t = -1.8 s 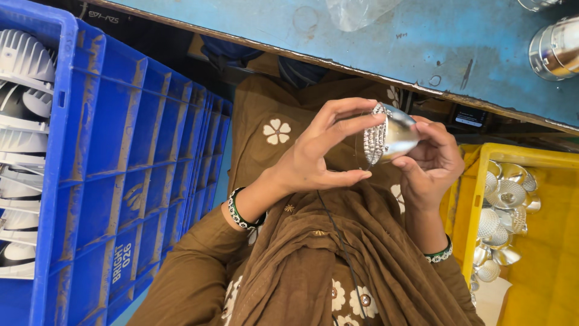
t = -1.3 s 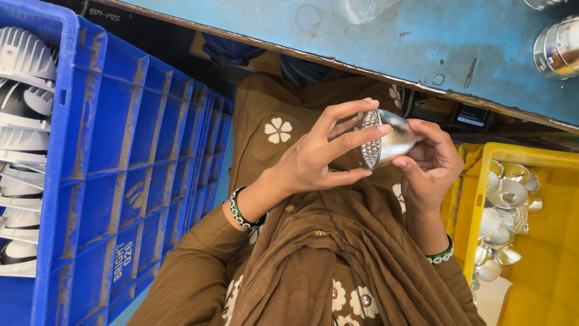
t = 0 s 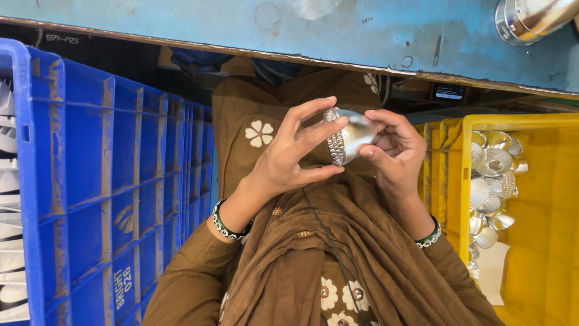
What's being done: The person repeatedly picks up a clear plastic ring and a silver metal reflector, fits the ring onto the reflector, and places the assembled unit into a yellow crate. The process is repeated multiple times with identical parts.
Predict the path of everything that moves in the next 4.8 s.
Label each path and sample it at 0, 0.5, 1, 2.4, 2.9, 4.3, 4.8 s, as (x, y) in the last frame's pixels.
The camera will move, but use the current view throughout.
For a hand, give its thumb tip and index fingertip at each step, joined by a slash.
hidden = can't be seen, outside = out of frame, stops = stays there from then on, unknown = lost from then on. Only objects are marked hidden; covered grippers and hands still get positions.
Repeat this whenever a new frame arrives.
silver faceted reflector: (351, 136) (343, 141) (357, 137) (346, 143) (347, 140) (357, 136) (526, 166)
clear plastic ring: (333, 137) (343, 143) (359, 149) (346, 153) (350, 151) (359, 142) (526, 166)
left hand: (340, 172)/(343, 122) (340, 160)/(361, 132) (347, 162)/(347, 116) (344, 156)/(349, 128) (350, 163)/(339, 119) (343, 144)/(347, 110) (342, 132)/(347, 111)
right hand: (362, 148)/(372, 114) (334, 148)/(348, 110) (357, 152)/(375, 119) (355, 154)/(365, 132) (370, 148)/(372, 131) (364, 144)/(364, 110) (523, 168)/(527, 166)

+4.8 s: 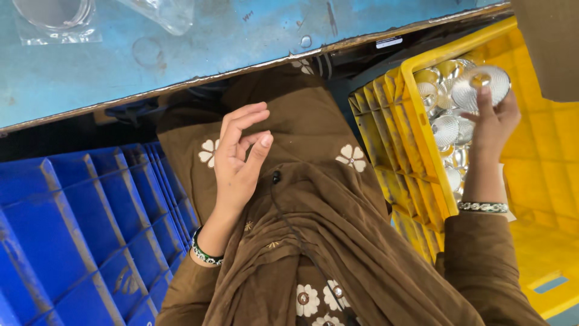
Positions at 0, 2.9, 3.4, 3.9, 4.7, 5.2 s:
clear plastic ring: hidden (252, 156) (252, 152) (248, 151) (263, 155) (253, 153)
stack of silver reflectors: hidden outside outside outside (312, 1) (312, 1)
left hand: (269, 137)/(266, 115) (215, 150)/(245, 122) (227, 157)/(247, 119) (223, 156)/(241, 118) (249, 165)/(244, 120) (233, 147)/(245, 120)
right hand: (477, 92)/(480, 89) outside unknown

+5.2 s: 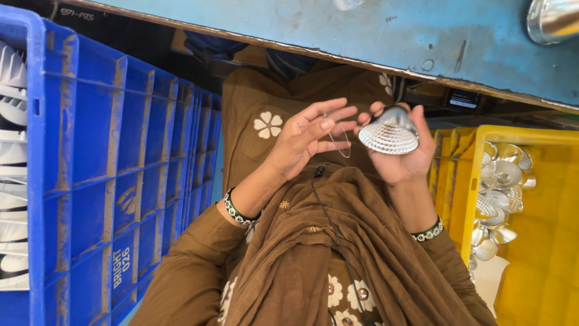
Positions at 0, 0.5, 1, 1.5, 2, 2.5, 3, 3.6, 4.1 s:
silver faceted reflector: (390, 132) (379, 118) (376, 112) (364, 124) (362, 126) (361, 127) (361, 129) (365, 138) (365, 144)
clear plastic ring: (337, 135) (334, 129) (342, 119) (342, 128) (344, 128) (346, 128) (347, 129) (365, 139) (365, 151)
left hand: (327, 120)/(342, 102) (340, 131)/(340, 96) (345, 149)/(339, 93) (353, 160)/(349, 101) (356, 160)/(353, 102) (356, 159)/(353, 103) (356, 161)/(357, 103) (369, 164)/(376, 119) (359, 160)/(359, 114)
right hand: (422, 108)/(400, 111) (416, 114)/(393, 102) (399, 120)/(388, 122) (386, 131)/(377, 133) (383, 133)/(376, 137) (381, 133)/(374, 137) (379, 133)/(374, 135) (361, 142)/(373, 110) (362, 153)/(372, 120)

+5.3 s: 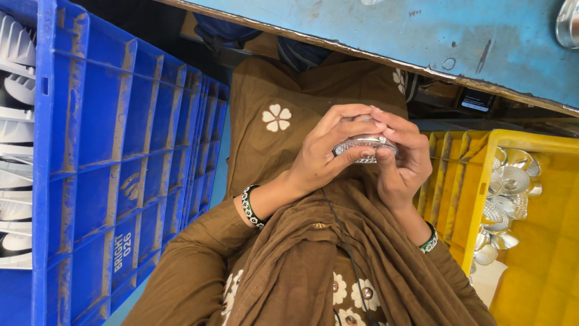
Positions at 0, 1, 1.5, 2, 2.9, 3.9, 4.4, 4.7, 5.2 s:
silver faceted reflector: (365, 144) (563, 199) (504, 185) (495, 188) hidden hidden hidden hidden hidden
clear plastic ring: (365, 151) (566, 201) hidden hidden hidden hidden hidden hidden hidden
left hand: (370, 151)/(375, 126) (388, 142)/(397, 118) (386, 144)/(395, 126) (382, 141)/(388, 123) (388, 137)/(395, 120) (376, 136)/(383, 118) (374, 133)/(380, 116) (374, 135)/(381, 117) (365, 131)/(370, 113)
right hand: (381, 151)/(390, 133) outside (482, 192)/(491, 183) (483, 188)/(497, 182) (457, 160)/(500, 148) (464, 230)/(483, 217) (486, 238)/(522, 240) (467, 176)/(498, 158) (477, 190)/(517, 173)

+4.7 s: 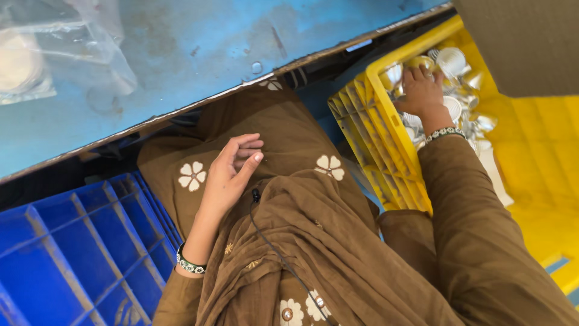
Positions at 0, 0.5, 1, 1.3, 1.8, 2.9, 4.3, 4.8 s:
stack of silver reflectors: hidden hidden hidden hidden outside (217, 16) (206, 36) (206, 36)
left hand: (259, 157)/(255, 138) (253, 158)/(248, 140) (252, 153)/(249, 135) (252, 153)/(248, 134) (244, 158)/(240, 140) (236, 170)/(231, 154) (49, 64)/(25, 68) unknown
right hand: (394, 104)/(405, 71) (413, 107)/(430, 70) (455, 130)/(481, 108) (456, 122)/(487, 106) (376, 39)/(388, 28) (238, 8)/outside (266, 27)/(267, 36) (274, 27)/(275, 35)

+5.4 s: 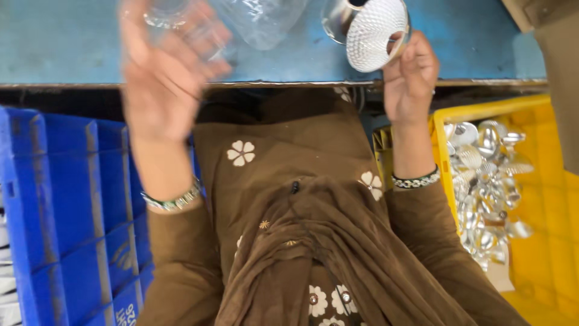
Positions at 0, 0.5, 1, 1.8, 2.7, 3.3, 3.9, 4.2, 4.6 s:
silver faceted reflector: (377, 34) (348, 88) (312, 102) (328, 145) (320, 144) (320, 147) (311, 151) (320, 149) (322, 157)
clear plastic ring: (197, 38) (317, 141) (325, 158) (303, 151) (305, 152) (304, 156) (312, 153) (322, 154) (324, 162)
left hand: (157, 62)/(167, 18) (306, 136)/(303, 121) (327, 172)/(321, 134) (313, 177)/(303, 130) (316, 181)/(307, 133) (315, 182)/(307, 134) (319, 171)/(319, 138) (319, 169)/(306, 124) (319, 171)/(312, 131)
right hand: (411, 53)/(401, 52) (385, 105)/(368, 103) (343, 109)/(333, 114) (341, 157)/(346, 151) (333, 157)/(340, 152) (331, 159)/(341, 155) (307, 155)/(314, 125) (318, 158)/(325, 128) (320, 158)/(320, 145)

